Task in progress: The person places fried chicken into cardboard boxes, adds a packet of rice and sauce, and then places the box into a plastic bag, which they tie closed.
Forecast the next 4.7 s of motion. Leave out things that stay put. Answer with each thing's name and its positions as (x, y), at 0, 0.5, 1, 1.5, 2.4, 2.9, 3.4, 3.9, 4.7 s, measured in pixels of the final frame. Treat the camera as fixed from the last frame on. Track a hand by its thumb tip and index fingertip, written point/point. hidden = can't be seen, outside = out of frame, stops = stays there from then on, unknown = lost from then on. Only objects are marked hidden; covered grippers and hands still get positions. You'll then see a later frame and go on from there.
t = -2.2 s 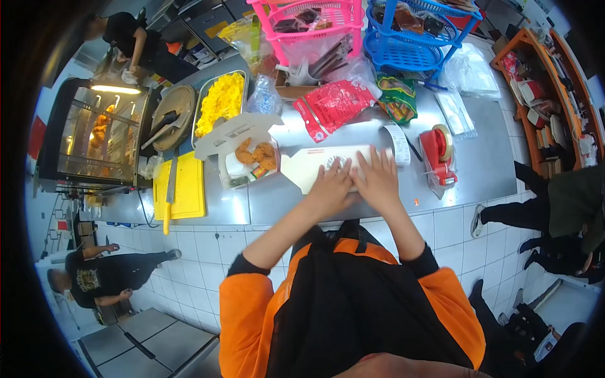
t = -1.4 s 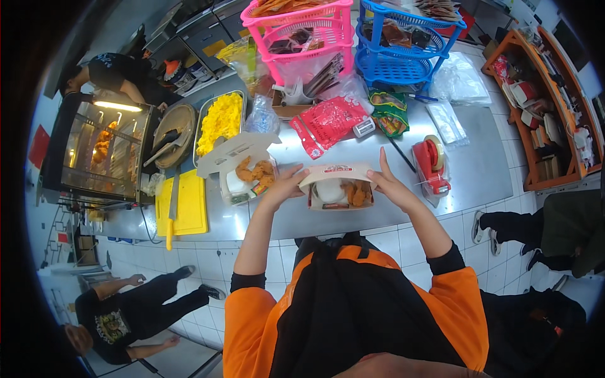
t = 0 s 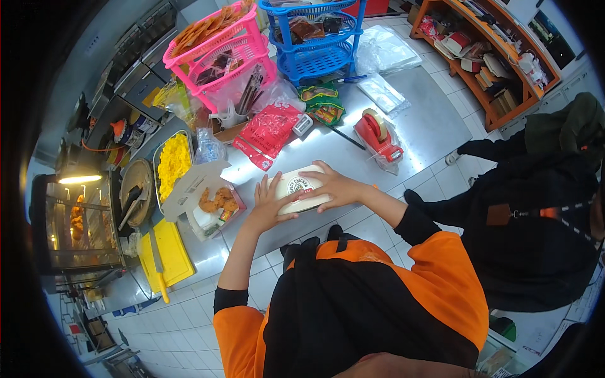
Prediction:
cardboard chicken box with logo: (302, 190) (314, 168) (314, 159) (313, 160) (305, 170) stops
cardboard chicken box with logo: (210, 204) (210, 204) (210, 204) (210, 204) (223, 209) (228, 212) (231, 216) (244, 231) (259, 213)
left hand: (295, 217)/(300, 193) (313, 192)/(310, 173) (319, 185)/(312, 167) (324, 183)/(315, 169) (219, 220)/(211, 218) (197, 214)/(199, 213) (224, 222)/(201, 208) (235, 257)/(246, 238) (264, 236)/(249, 211)
right hand: (318, 208)/(302, 200) (392, 144)/(390, 149) (396, 166)/(393, 167) (327, 173)/(329, 181) (222, 192)/(229, 167) (234, 184)/(255, 166) (240, 222)/(229, 197) (270, 243)/(245, 249) (397, 148)/(399, 144)

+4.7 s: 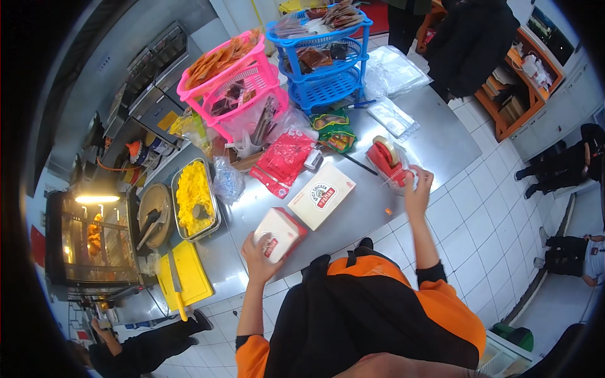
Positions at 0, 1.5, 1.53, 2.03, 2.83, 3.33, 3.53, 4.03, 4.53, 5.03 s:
cardboard chicken box with logo: (278, 236) (324, 187) (325, 184) (323, 197) (328, 186) (324, 189) stops
clear plastic bag: hidden hidden hidden (383, 75) (385, 56) (374, 195) (374, 203) (310, 249) (252, 244) (249, 241)
left hand: (283, 258)/(269, 234) (337, 205)/(323, 183) (337, 205)/(324, 183) (336, 219)/(324, 195) (335, 199)/(321, 184) (382, 191)/(375, 182) (381, 217)/(371, 215) (281, 243)/(290, 246) (229, 232)/(232, 232) (222, 233)/(223, 234)
right hand: (410, 172)/(412, 168) (378, 134)/(379, 146) (384, 116)/(383, 126) (371, 70)/(371, 70) (394, 35)/(388, 37) (391, 215)/(382, 200) (379, 198)/(376, 182) (323, 246)/(315, 236) (278, 239)/(275, 231) (266, 231)/(267, 223)

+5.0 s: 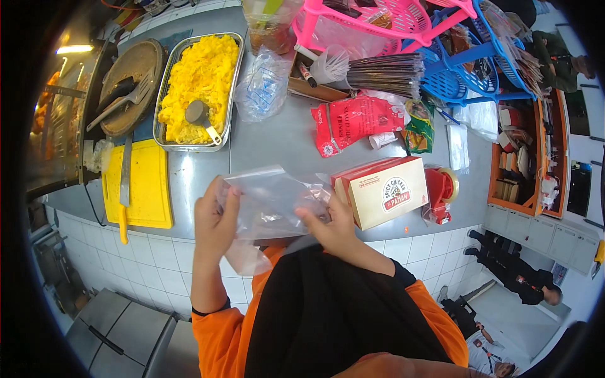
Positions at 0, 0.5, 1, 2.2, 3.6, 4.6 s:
cardboard chicken box with logo: (387, 193) (387, 193) (387, 193) (391, 188) (382, 186) (374, 186)
clear plastic bag: (270, 210) (301, 207) (282, 218) (221, 183) stops
left hand: (237, 189)/(236, 188) (308, 233)/(295, 222) (264, 225)/(271, 226) (377, 212)/(397, 172) (373, 204)/(394, 176) (354, 210)/(340, 163)
right hand: (303, 210)/(305, 195) (305, 227)/(307, 220) (315, 245)/(334, 244) (400, 207)/(405, 196) (384, 214)/(387, 215) (406, 183)/(404, 163)

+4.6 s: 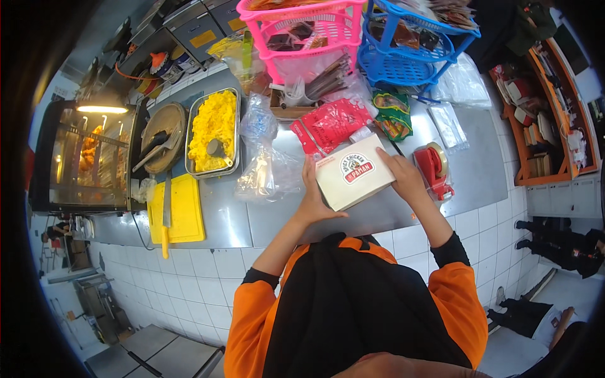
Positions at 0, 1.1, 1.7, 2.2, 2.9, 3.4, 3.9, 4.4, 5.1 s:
cardboard chicken box with logo: (367, 188) (367, 188) (363, 178) (364, 180) (360, 187) (354, 191) stops
cardboard chicken box with logo: (354, 174) (280, 197) (280, 197) (280, 197) (280, 197) (279, 195) (285, 196) (282, 190) (270, 208)
green and orange sauce sachet: hidden hidden hidden hidden (351, 206) (351, 206) (347, 221) (325, 247) (380, 136)
left hand: (347, 202)/(317, 159) (332, 220)/(337, 209) (360, 195)/(360, 153) (359, 201)/(364, 156) (351, 176)/(360, 154) (288, 212)/(282, 216) (294, 213)/(290, 210) (293, 210)/(288, 206) (261, 277)/(243, 265)
right hand: (394, 169)/(381, 149) (389, 202)/(385, 190) (380, 197)/(379, 188) (378, 204)/(378, 197) (374, 215)/(371, 213) (364, 205)/(367, 201) (363, 222)/(366, 220) (344, 243)/(347, 238) (393, 141)/(388, 134)

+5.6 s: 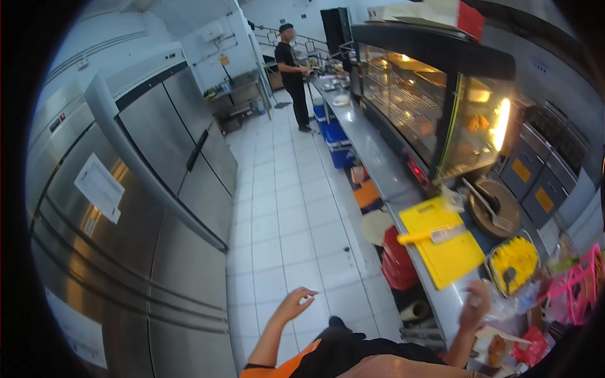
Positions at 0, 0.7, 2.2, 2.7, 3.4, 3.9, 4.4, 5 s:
clear packet of orange sauce: hidden hidden hidden (356, 86) (298, 117) (314, 101) (298, 124) (295, 179)
clear packet of orange sauce: hidden hidden hidden hidden hidden (341, 72) (316, 121) (331, 179)
left hand: (315, 298)/(319, 293) (292, 242)/(287, 247) (290, 134)/(290, 137) (324, 85)/(326, 87) (354, 77)/(355, 77) (337, 69)/(338, 70) (323, 109)/(323, 111) (337, 168)/(336, 171)
right hand: (479, 296)/(478, 293) (333, 163)/(339, 167) (355, 82)/(359, 82) (357, 82)/(357, 83) (303, 114)/(302, 115) (314, 97)/(315, 99) (296, 123)/(301, 124) (293, 179)/(297, 181)

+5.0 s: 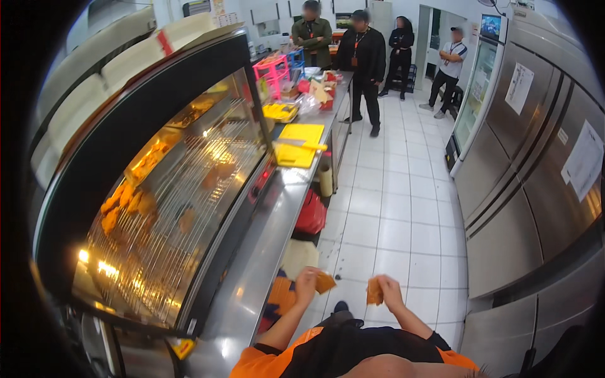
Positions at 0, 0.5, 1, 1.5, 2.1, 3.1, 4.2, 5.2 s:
cardboard chicken box with logo: (330, 87) (330, 87) (330, 87) (330, 87) (329, 102) stops
clear packet of orange sauce: (374, 291) (447, 214) (359, 94) (331, 74) stops
clear packet of orange sauce: (324, 282) (356, 173) (322, 96) (316, 99) stops
left hand: (314, 269)/(315, 271) (350, 162)/(353, 163) (326, 90)/(325, 89) (320, 87)/(314, 85) (333, 97)/(324, 97) (324, 98)/(321, 105) (322, 96)/(321, 105) (316, 89)/(317, 101)
right hand: (380, 276)/(374, 280) (450, 213)/(448, 212) (359, 98)/(357, 98) (325, 79)/(323, 79) (332, 96)/(325, 95) (331, 88)/(326, 92) (331, 87)/(326, 89) (336, 91)/(326, 87)

